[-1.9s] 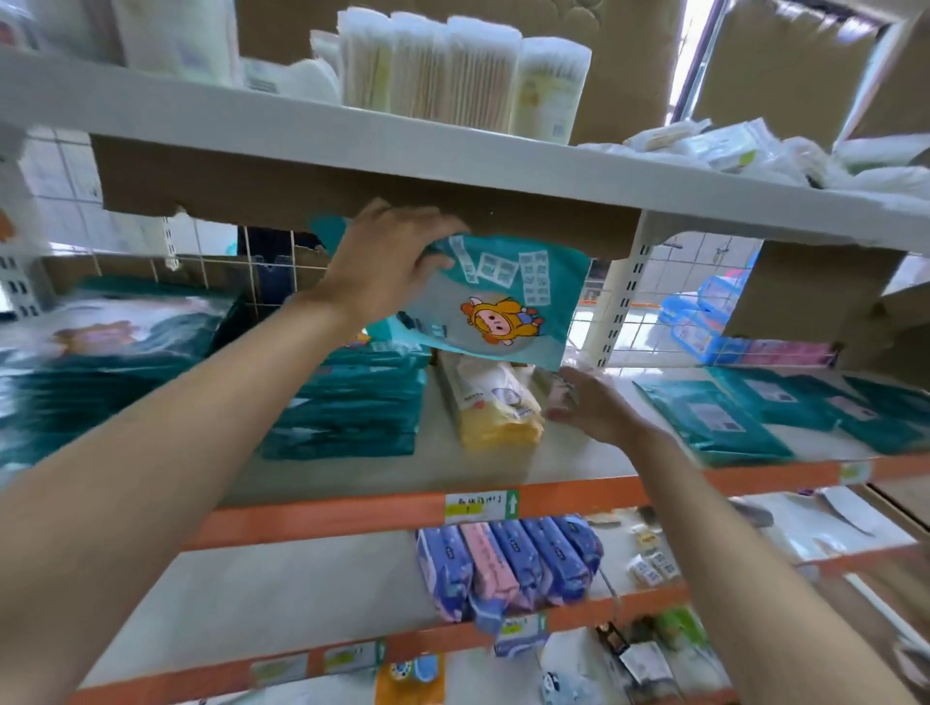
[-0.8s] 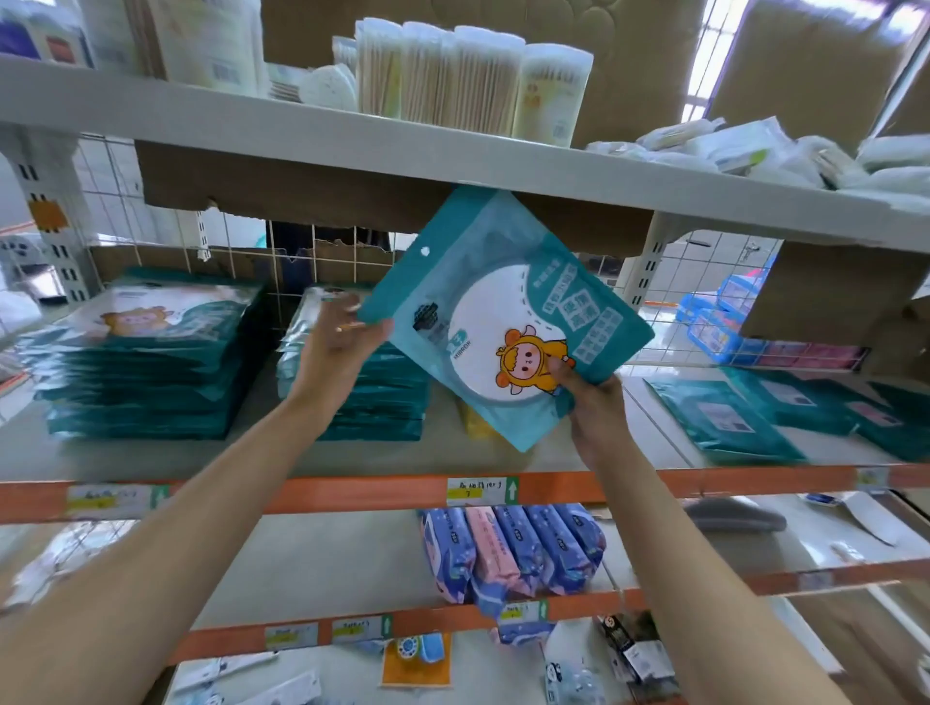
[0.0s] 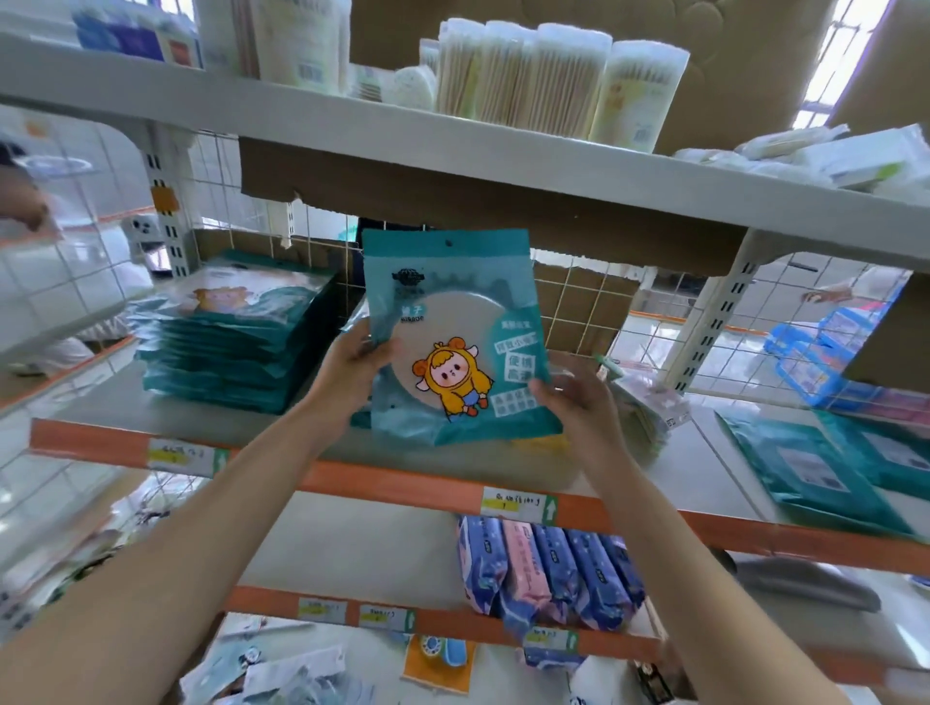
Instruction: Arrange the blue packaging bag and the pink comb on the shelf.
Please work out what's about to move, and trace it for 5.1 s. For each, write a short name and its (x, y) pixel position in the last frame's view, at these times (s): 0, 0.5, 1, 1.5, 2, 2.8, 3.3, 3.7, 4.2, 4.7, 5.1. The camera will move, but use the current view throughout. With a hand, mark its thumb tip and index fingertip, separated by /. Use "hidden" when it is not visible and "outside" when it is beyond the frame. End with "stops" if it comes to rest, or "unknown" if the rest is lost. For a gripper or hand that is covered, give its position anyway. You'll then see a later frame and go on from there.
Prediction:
teal cartoon packaging bag: (453, 337) (311, 302) (255, 270) (262, 286) (265, 292) (267, 296) (271, 289) (271, 289) (271, 289) hidden hidden
left hand: (397, 341)/(403, 322) (238, 288)/(247, 273) (184, 243)/(195, 245) (197, 256)/(197, 262) (197, 270)/(201, 274) (197, 279)/(202, 260) (254, 259)/(255, 230) (424, 306)/(431, 276) (578, 396)/(587, 357) (611, 396)/(620, 361) (628, 401)/(637, 367)
right hand: (526, 384)/(536, 364) (440, 360)/(457, 324) (361, 304)/(380, 285) (361, 312)/(390, 297) (355, 318)/(385, 305) (357, 321)/(386, 312) (387, 320)/(416, 295) (508, 388)/(534, 356) (655, 464)/(675, 423) (670, 446)/(690, 411) (683, 431)/(700, 395)

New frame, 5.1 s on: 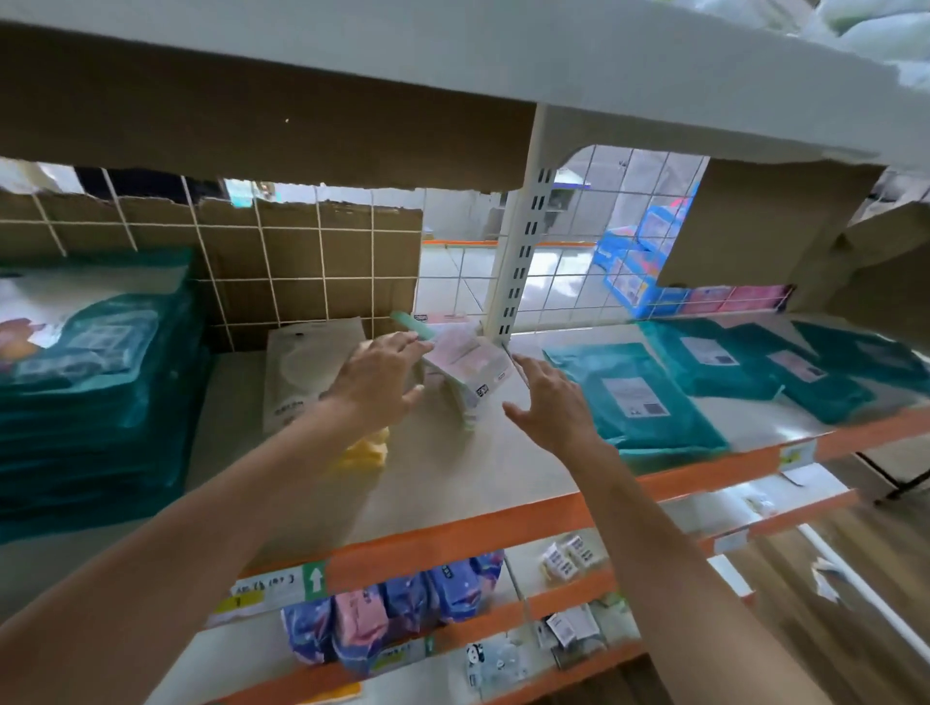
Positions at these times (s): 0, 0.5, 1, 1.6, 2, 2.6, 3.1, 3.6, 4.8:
green-handled packaged comb: (465, 358) (470, 359) (470, 337) (470, 279) (492, 313) (459, 342) (452, 346) stops
left hand: (426, 379)/(433, 330) (437, 385)/(467, 365) (442, 366)/(465, 331) (436, 267)/(441, 244) (457, 326)/(433, 300) (465, 438)/(428, 466) (480, 448)/(435, 399) (486, 449)/(435, 400) (523, 429)/(508, 364)
right hand: (499, 399)/(514, 348) (516, 379)/(511, 328) (523, 370)/(519, 324) (491, 315)/(489, 295) (515, 322)/(508, 322) (482, 337)/(475, 341) (472, 334)/(479, 341) (472, 336)/(480, 336) (613, 411)/(623, 366)

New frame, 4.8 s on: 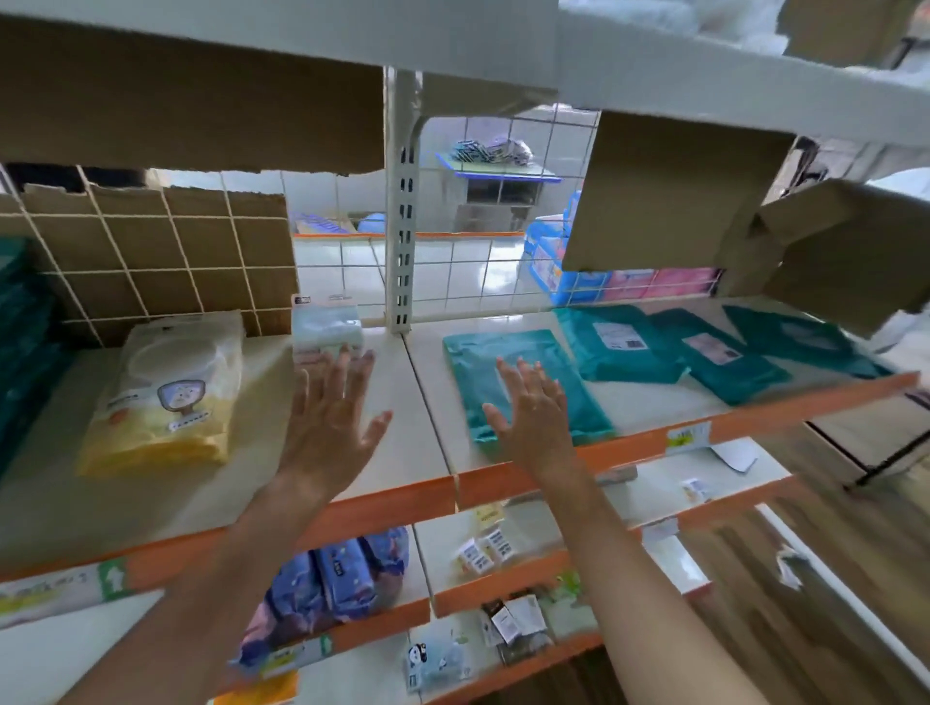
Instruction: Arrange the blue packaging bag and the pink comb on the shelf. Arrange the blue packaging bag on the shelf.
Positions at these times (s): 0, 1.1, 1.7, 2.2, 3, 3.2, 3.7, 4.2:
teal cartoon packaging bag: (516, 378) (516, 378) (525, 395) (524, 397) (532, 341) (528, 335) (406, 431) outside
teal cartoon packaging bag: (618, 342) (618, 342) (607, 348) (609, 350) (669, 331) (686, 312) (627, 350) (405, 392)
left hand: (382, 418)/(365, 351) (538, 384)/(502, 347) (534, 385)/(470, 356) (517, 387)/(471, 353) (532, 311)/(514, 294) (541, 292)/(523, 284) (440, 369)/(422, 328) outside
right hand: (486, 398)/(500, 351) (632, 375)/(636, 337) (635, 347)/(665, 328) (644, 348)/(643, 342) (719, 320)/(714, 310) (754, 298)/(746, 279) (697, 318)/(680, 288) (442, 335)/(428, 312)

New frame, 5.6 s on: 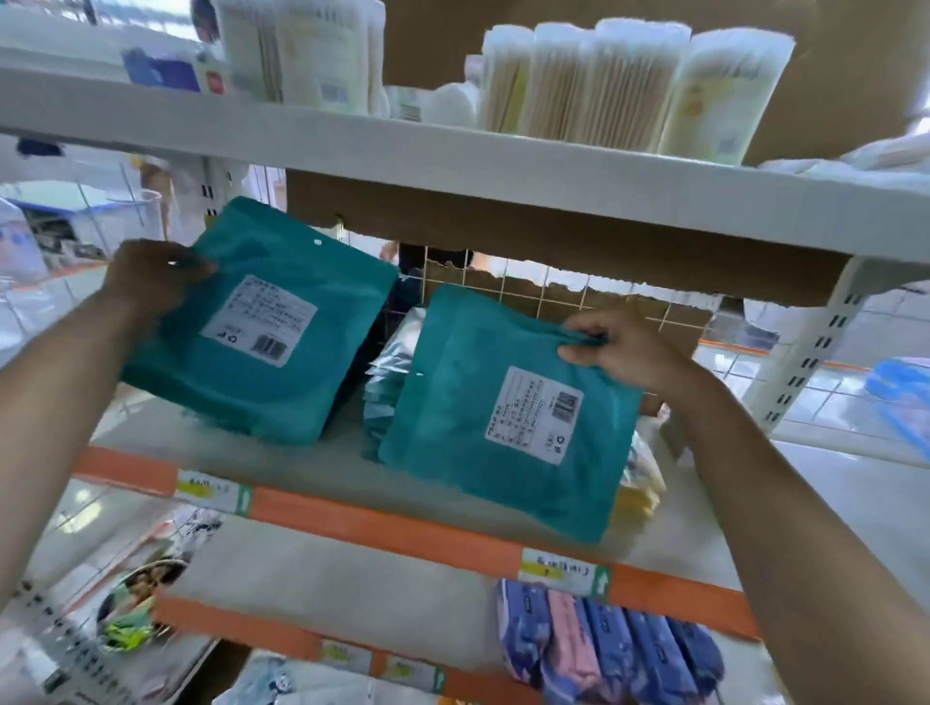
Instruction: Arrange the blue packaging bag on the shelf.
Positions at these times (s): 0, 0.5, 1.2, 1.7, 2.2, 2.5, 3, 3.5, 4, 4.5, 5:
teal cartoon packaging bag: (516, 410) (479, 431) (474, 392) (517, 380) (507, 340) (536, 353) (524, 356) (479, 323) (460, 330) (459, 337) (465, 337)
right hand: (555, 350)/(547, 346) (528, 380)/(524, 371) (544, 351)/(537, 337) (548, 340)/(548, 338) (563, 378)/(571, 339) (597, 379)/(608, 350) (578, 407)/(598, 387) (545, 391)/(549, 377) (504, 485)/(528, 455) (490, 471)/(523, 434) (489, 474)/(520, 438)

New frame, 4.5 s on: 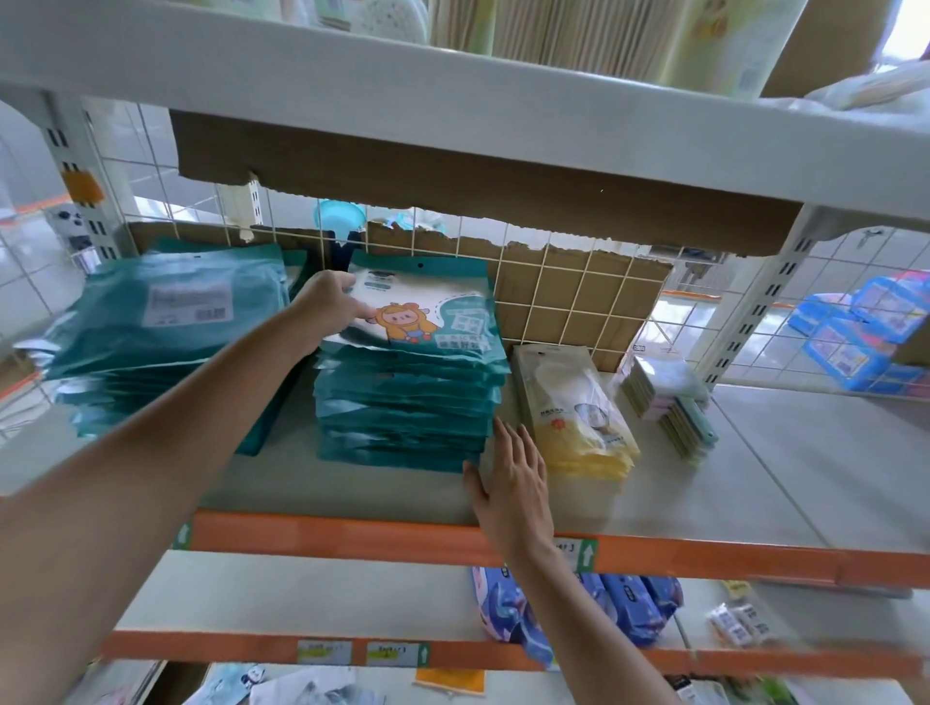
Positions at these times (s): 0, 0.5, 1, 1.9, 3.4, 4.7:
teal cartoon packaging bag: (174, 308) (174, 308) (174, 308) (174, 308) (91, 291) (125, 366)
left hand: (374, 318)/(351, 283) (381, 319)/(366, 274) (393, 305)/(375, 277) (278, 348)/(256, 295) outside (10, 309)/(3, 309)
right hand: (467, 455)/(497, 411) (466, 458)/(494, 415) (468, 458)/(496, 414) (476, 396)/(518, 323) (158, 379)/(137, 356) (193, 421)/(210, 390)

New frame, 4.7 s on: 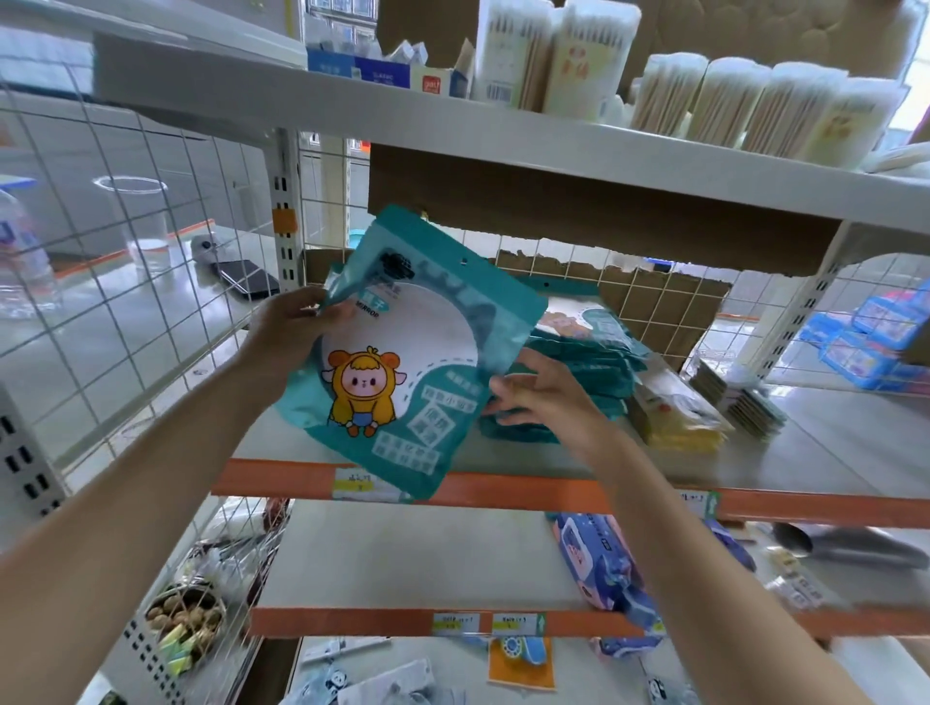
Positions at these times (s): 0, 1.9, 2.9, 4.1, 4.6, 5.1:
teal cartoon packaging bag: (410, 349) (384, 312) (398, 302) (398, 302) hidden hidden
left hand: (355, 304)/(354, 304) (358, 281)/(343, 259) (397, 327)/(408, 305) (814, 498)/(773, 435) (871, 480)/(873, 436) (911, 434)/(910, 398)
right hand: (486, 383)/(483, 364) (440, 439)/(452, 416) (445, 453)/(455, 420) (859, 510)/(878, 457) outside outside

